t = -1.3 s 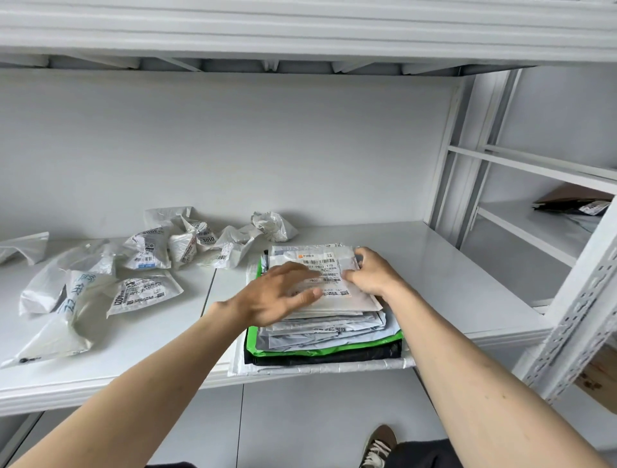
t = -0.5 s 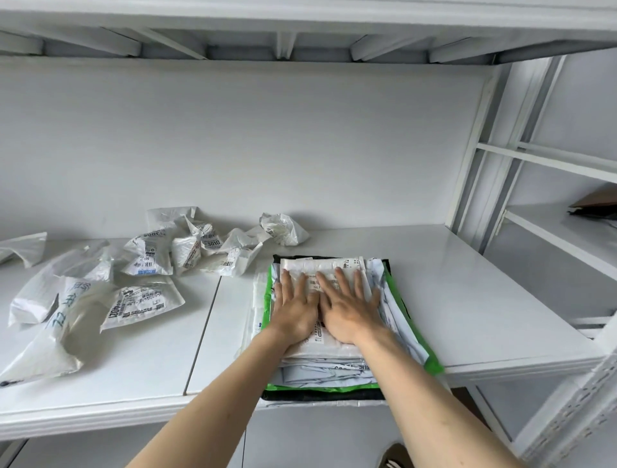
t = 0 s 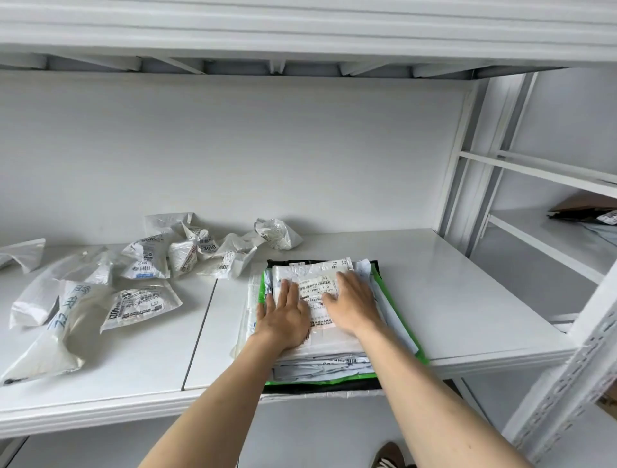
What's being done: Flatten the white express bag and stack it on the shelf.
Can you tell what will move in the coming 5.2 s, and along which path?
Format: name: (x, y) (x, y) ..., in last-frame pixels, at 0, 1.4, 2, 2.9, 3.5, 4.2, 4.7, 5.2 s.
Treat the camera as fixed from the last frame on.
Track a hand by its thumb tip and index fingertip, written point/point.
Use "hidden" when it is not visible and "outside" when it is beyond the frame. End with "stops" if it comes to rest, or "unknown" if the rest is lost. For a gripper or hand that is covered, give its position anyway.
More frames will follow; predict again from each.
white express bag labeled 08-6-1: (241, 245) (241, 245) (241, 245) (241, 245) (230, 243) (224, 210) (282, 220) (330, 237)
left hand: (302, 298)/(293, 279) (340, 366)/(359, 301) (350, 378)/(352, 331) (238, 250)/(249, 242) (163, 259)/(172, 253) (187, 203)/(182, 199) (248, 196)/(245, 201) (295, 230)/(298, 231)
right hand: (325, 289)/(336, 275) (361, 305)/(351, 283) (363, 281)/(356, 280) (267, 233)/(264, 226) (217, 265)/(228, 249) (232, 187)/(232, 177) (304, 188)/(330, 162) (351, 232)/(357, 218)

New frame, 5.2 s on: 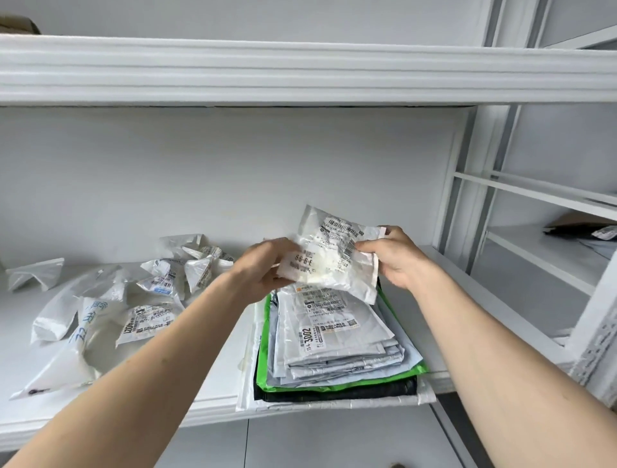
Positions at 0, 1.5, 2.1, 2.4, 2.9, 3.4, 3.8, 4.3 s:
white express bag labeled 08-6-1: (333, 255) (328, 325) (323, 331) (322, 333) stops
left hand: (300, 249)/(303, 249) (326, 309)/(322, 287) (324, 314)/(320, 293) (324, 317)/(321, 296) (324, 319)/(321, 298) (327, 320)/(320, 300) (325, 323)/(320, 301) (322, 318)/(321, 297)
right hand: (352, 251)/(357, 237) (332, 307)/(330, 288) (331, 312)/(328, 293) (332, 314)/(328, 295) (331, 316)/(328, 297) (332, 319)/(328, 299) (333, 319)/(329, 297) (328, 314)/(327, 295)

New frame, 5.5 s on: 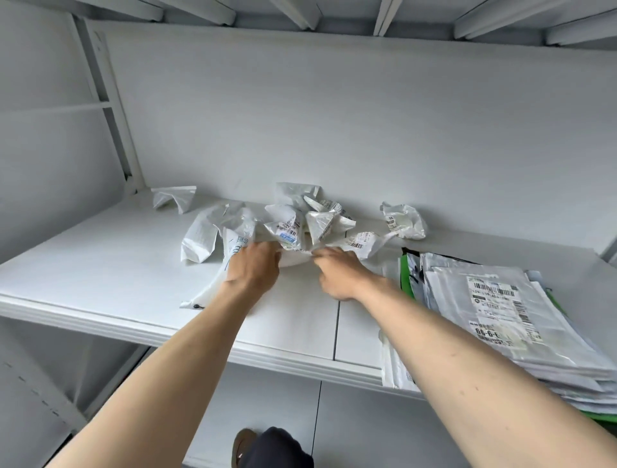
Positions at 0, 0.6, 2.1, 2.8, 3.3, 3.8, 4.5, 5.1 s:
white express bag labeled 4021: (294, 259) (425, 179) (488, 311) (469, 329) (479, 327) (474, 326) (465, 319) (490, 310)
left hand: (275, 249)/(280, 248) (422, 199)/(404, 195) (452, 277)/(461, 261) (435, 298)/(444, 297) (462, 305)/(460, 310) (448, 305)/(459, 311) (430, 295)/(436, 289) (268, 244)/(275, 233)
right hand: (324, 272)/(312, 258) (429, 216)/(438, 204) (482, 285)/(475, 266) (460, 311)/(466, 284) (482, 301)/(482, 281) (465, 296)/(459, 271) (466, 297)/(453, 273) (326, 234)/(323, 204)

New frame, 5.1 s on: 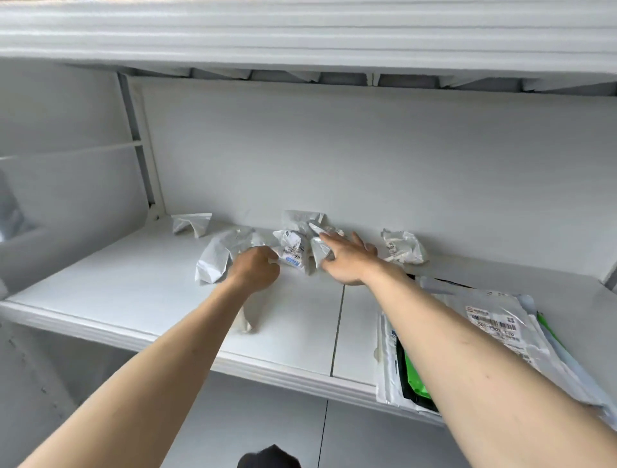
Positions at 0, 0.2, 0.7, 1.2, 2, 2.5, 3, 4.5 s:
white express bag with blue-marked label: (291, 249) (291, 249) (291, 249) (284, 238) (441, 237) (486, 273) (492, 300) (492, 321)
left hand: (270, 265)/(277, 256) (241, 263)/(248, 256) (246, 256)/(254, 250) (252, 245)/(257, 236) (448, 218)/(424, 225) (492, 240)/(477, 252) (511, 264)/(495, 273) (434, 280)/(460, 277)
right hand: (321, 257)/(320, 230) (303, 265)/(304, 254) (296, 277)/(290, 271) (307, 249)/(309, 250) (463, 233)/(464, 244) (529, 290)/(541, 276) (531, 298)/(531, 289) (527, 315)/(527, 294)

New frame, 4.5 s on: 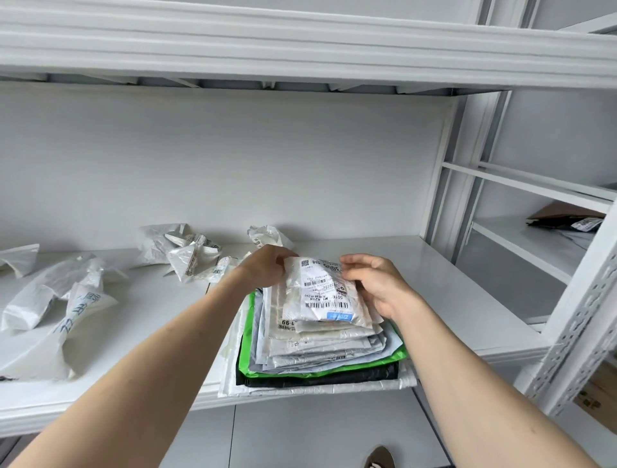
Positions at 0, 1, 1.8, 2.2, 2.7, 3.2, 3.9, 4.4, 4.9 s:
white express bag with blue-marked label: (323, 291) (312, 314) (303, 324) (298, 322) (315, 317) (317, 320) (321, 316) stops
left hand: (271, 267)/(296, 259) (315, 295)/(314, 274) (297, 302)/(303, 281) (290, 278)/(296, 285) (307, 290)/(302, 281) (324, 297)/(317, 282) (258, 232)/(256, 226) (214, 229)/(218, 226) (224, 237)/(229, 234)
right hand: (341, 280)/(337, 263) (306, 288)/(316, 270) (297, 298)/(303, 274) (295, 304)/(306, 283) (315, 295)/(319, 272) (314, 322)/(320, 285) (305, 242)/(301, 227) (269, 240)/(268, 245) (265, 252)/(268, 248)

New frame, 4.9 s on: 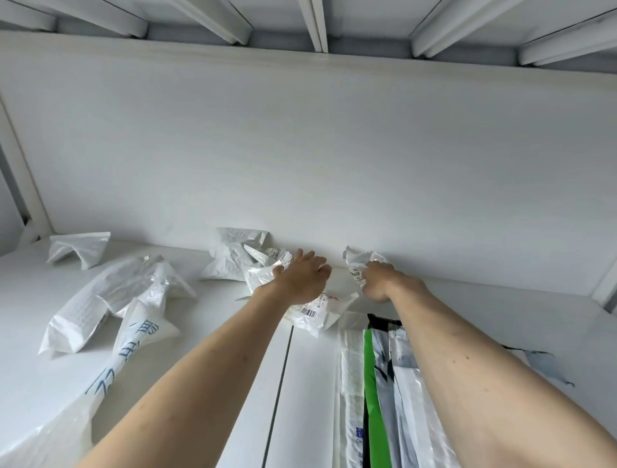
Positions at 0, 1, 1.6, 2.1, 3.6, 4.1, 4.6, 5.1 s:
white express bag with blue-marked label: outside outside outside outside (504, 431) (481, 416) (474, 418) (479, 358)
white express bag labeled 4003: (362, 264) (502, 274) (601, 442) (528, 455) (585, 446) (571, 442) (545, 430) (586, 416)
left hand: (324, 265)/(327, 259) (443, 279)/(423, 277) (544, 384)/(528, 403) (453, 376)/(455, 407) (543, 431)/(534, 405) (483, 383)/(472, 401) (470, 408)/(460, 423) (432, 335)/(425, 328)
right hand: (368, 290)/(368, 280) (572, 271)/(616, 248) (597, 370)/(602, 322) (490, 417)/(463, 365) (589, 402)/outside (572, 399)/(572, 411) (573, 409)/(572, 420) outside

